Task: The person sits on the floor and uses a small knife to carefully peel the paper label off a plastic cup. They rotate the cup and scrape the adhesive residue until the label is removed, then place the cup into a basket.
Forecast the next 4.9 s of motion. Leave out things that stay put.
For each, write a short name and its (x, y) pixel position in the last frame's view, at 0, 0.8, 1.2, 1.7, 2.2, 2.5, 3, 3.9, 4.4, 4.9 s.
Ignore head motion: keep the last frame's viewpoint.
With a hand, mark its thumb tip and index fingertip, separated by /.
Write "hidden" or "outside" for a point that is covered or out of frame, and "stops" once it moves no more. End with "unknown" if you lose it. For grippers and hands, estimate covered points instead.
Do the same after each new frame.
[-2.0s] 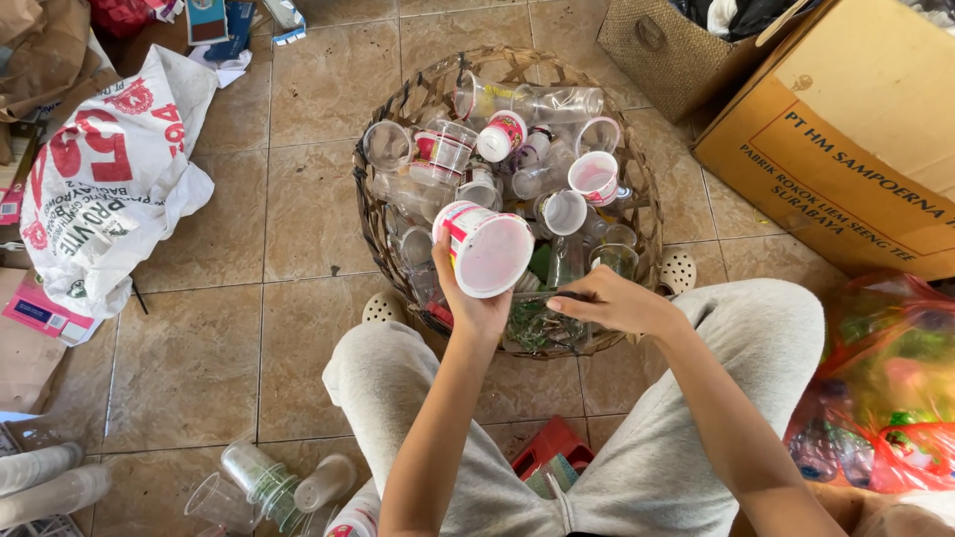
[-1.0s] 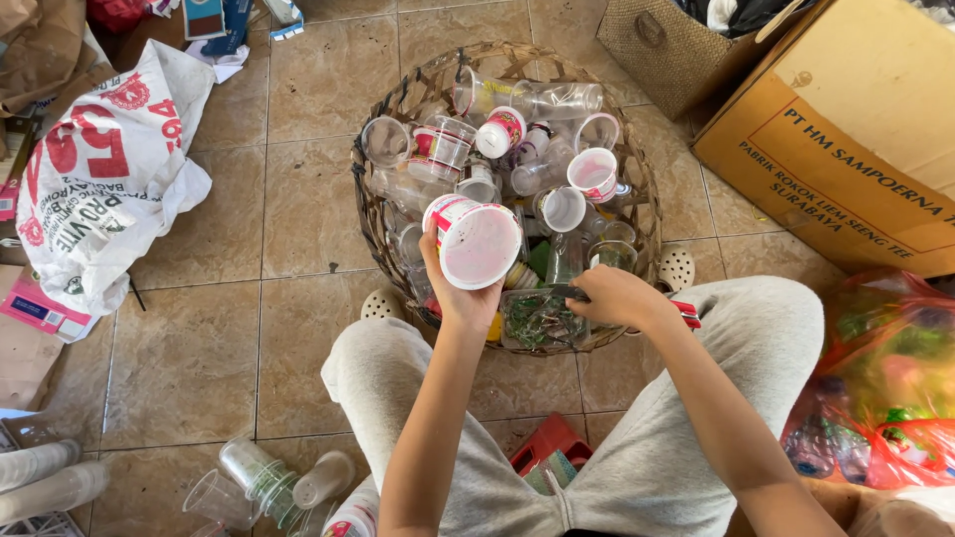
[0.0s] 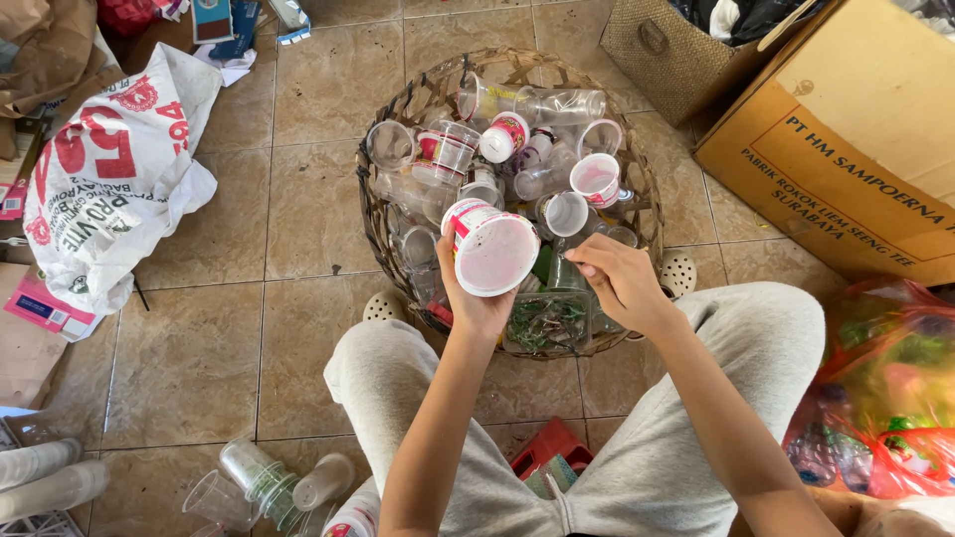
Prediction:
large white plastic cup with pink label: (489, 248) (504, 252) (508, 254) (495, 248) (498, 248) (498, 247) (498, 250) (498, 250) (505, 256) (497, 251)
small knife with red handle: (564, 255) (654, 263) (654, 264) (636, 273) (637, 278) (635, 281) (642, 270) (638, 278) (630, 211) (650, 266)
left hand: (444, 222)/(482, 219) (463, 225)/(499, 223) (469, 224)/(504, 226) (453, 227)/(487, 220) (453, 230)/(492, 226) (456, 227)/(494, 223) (455, 230)/(489, 227) (454, 231)/(490, 224) (464, 231)/(499, 228) (456, 229)/(491, 225)
right hand: (590, 259)/(567, 262) (570, 260)/(552, 245) (571, 260)/(553, 244) (550, 284)/(531, 272) (554, 277)/(533, 265) (552, 273)/(534, 263) (562, 272)/(543, 265) (557, 269)/(540, 257) (617, 224)/(613, 222) (562, 269)/(546, 263)

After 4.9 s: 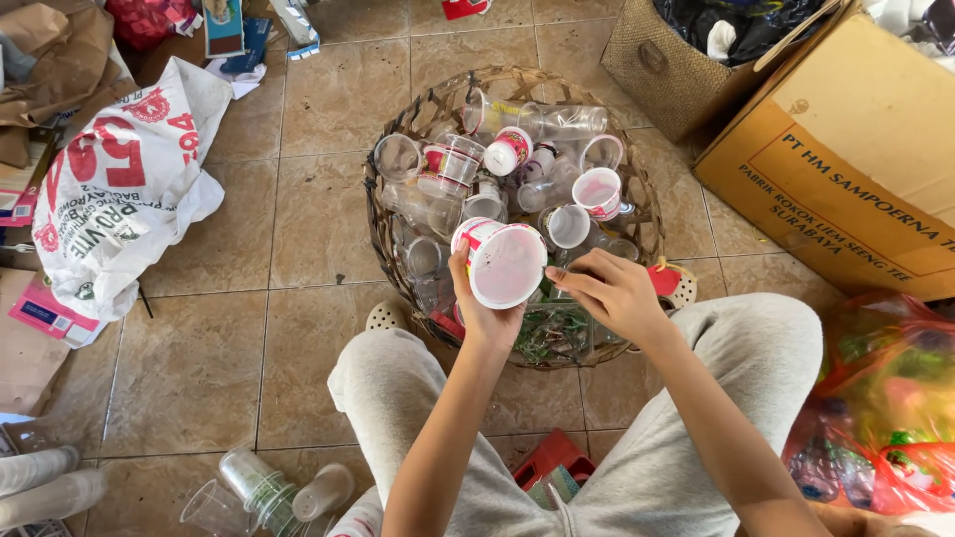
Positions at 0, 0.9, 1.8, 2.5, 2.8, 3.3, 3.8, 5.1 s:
large white plastic cup with pink label: (500, 263) (501, 257) (508, 261) (495, 267) (459, 264) (460, 268) (472, 256) (487, 264)
small knife with red handle: (651, 279) (650, 284) (659, 274) (695, 309) (678, 314) (676, 312) (579, 297) (580, 364)
left hand: (460, 240)/(494, 237) (477, 235)/(481, 236) (480, 236)/(495, 241) (462, 239)/(488, 248) (426, 234)/(455, 238) (425, 237)/(453, 242) (436, 242)/(459, 236) (447, 267)/(476, 252)
right hand: (564, 281)/(548, 274) (560, 274)/(545, 265) (570, 267)/(553, 259) (580, 278)/(570, 273) (568, 294)/(565, 302) (582, 322)/(584, 319) (575, 305)/(588, 323) (528, 371)/(513, 367)

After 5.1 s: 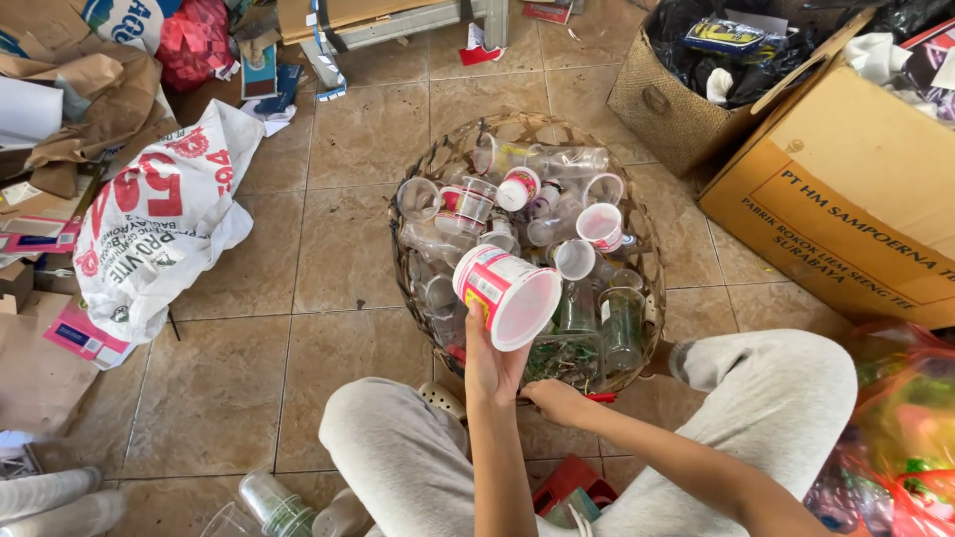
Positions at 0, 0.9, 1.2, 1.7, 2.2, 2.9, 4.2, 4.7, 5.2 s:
large white plastic cup with pink label: (507, 295) (470, 347) (464, 355) (435, 374) (484, 353) (496, 363) (451, 400) (441, 410) (441, 407)
small knife with red handle: (595, 397) (571, 369) (571, 333) (545, 364) (581, 374) (529, 376) (541, 404) (533, 399) (536, 408)
round woven basket of plastic cups: (527, 257) (447, 304) stops
left hand: (469, 298)/(496, 283) (450, 332)/(464, 318) (429, 340)/(448, 316) (399, 399)/(404, 346) (466, 365)/(460, 337) (505, 368)/(483, 350) (509, 386)/(377, 389) (502, 392)/(358, 413) (489, 390)/(373, 413)
right hand: (542, 403)/(527, 398) (533, 325)/(525, 315) (582, 260)/(570, 257) (566, 309)/(558, 295) (599, 353)/(589, 306) (529, 396)/(504, 382) (540, 404)/(518, 400) stops

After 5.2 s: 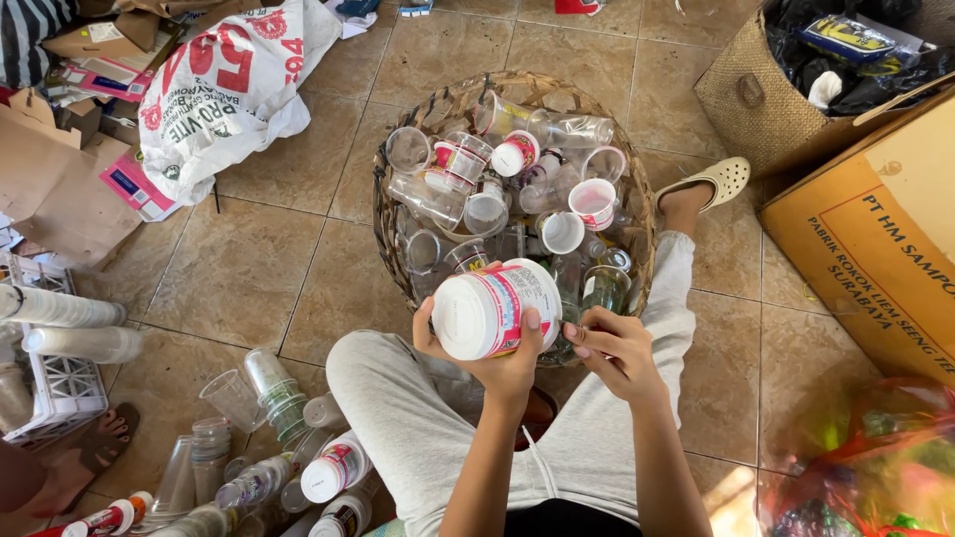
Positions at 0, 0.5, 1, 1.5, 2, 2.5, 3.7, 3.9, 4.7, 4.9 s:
large white plastic cup with pink label: (497, 309) (505, 300) (543, 301) (549, 305) (538, 296) (551, 306) (543, 289) stops
small knife with red handle: (579, 340) (575, 331) (588, 319) (608, 316) (586, 330) (611, 317) (609, 332) (599, 339) (625, 336) (617, 335)
left hand: (546, 304)/(431, 298) (532, 305)/(462, 275) (566, 314)/(538, 288) (572, 317)/(528, 284) (556, 312)/(536, 299) (574, 315)/(537, 289) (516, 303)/(533, 243) (505, 291)/(550, 252) (532, 307)/(528, 256) (533, 309)/(535, 258)
right hand: (579, 341)/(558, 331) (574, 339)/(554, 325) (583, 331)/(565, 317) (599, 321)/(587, 316) (570, 327)/(562, 330) (596, 318)/(584, 307) (595, 333)/(581, 306) (581, 334)/(567, 311) (608, 326)/(596, 298) (603, 331)/(594, 299)

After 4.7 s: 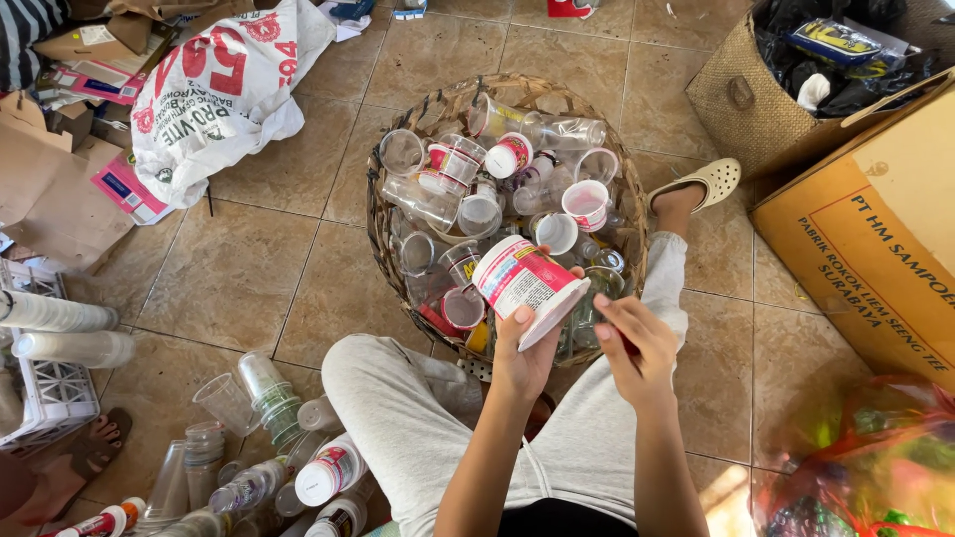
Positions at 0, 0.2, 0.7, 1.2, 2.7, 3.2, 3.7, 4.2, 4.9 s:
large white plastic cup with pink label: (528, 288) (532, 288) (543, 291) (540, 290) (549, 303) (549, 298) (547, 300) (544, 301) (535, 295)
small knife with red handle: (619, 336) (611, 334) (602, 342) (600, 335) (625, 321) (607, 334) (603, 344) (597, 340) (596, 323)
left hand: (527, 307)/(523, 257) (528, 309)/(530, 258) (548, 319)/(538, 282) (542, 302)/(536, 280) (570, 328)/(539, 289) (563, 318)/(543, 286) (549, 317)/(551, 286) (550, 323)/(556, 288) (556, 317)/(530, 290)
right hand: (602, 326)/(591, 298) (597, 331)/(588, 299) (579, 335)/(576, 313) (582, 326)/(574, 301) (615, 314)/(608, 292) (588, 330)/(584, 309) (585, 338)/(579, 322) (582, 331)/(574, 313) (589, 321)/(585, 300)

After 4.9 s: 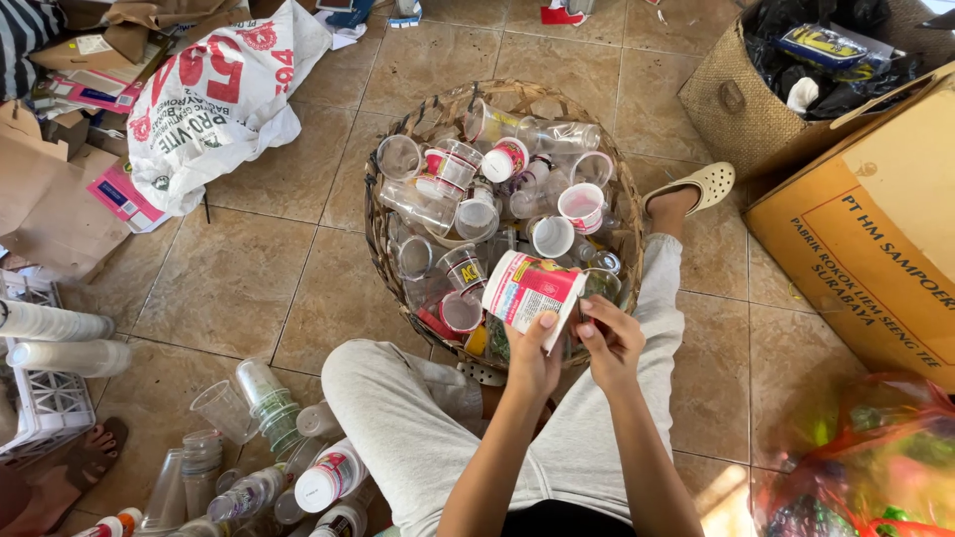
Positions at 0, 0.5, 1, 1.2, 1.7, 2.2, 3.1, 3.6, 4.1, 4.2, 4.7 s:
large white plastic cup with pink label: (533, 297) (515, 315) (509, 315) (509, 317) (511, 324) (519, 320) (533, 321) (536, 316) (537, 301) stops
left hand: (554, 318)/(528, 291) (572, 341)/(487, 274) (564, 327)/(469, 281) (563, 333)/(466, 284) (566, 333)/(463, 297) (570, 348)/(478, 275) (582, 336)/(532, 258) (583, 325)/(539, 256) (557, 313)/(526, 263) (545, 308)/(520, 274) (527, 290)/(527, 273)
right hand: (586, 322)/(582, 301) (591, 326)/(577, 314) (579, 325)/(568, 307) (582, 328)/(573, 313) (596, 331)/(585, 320) (593, 339)/(586, 326) (602, 333)/(596, 314) (602, 345)/(594, 322) (591, 342)/(579, 310) (587, 338)/(576, 307) (579, 327)/(573, 293)

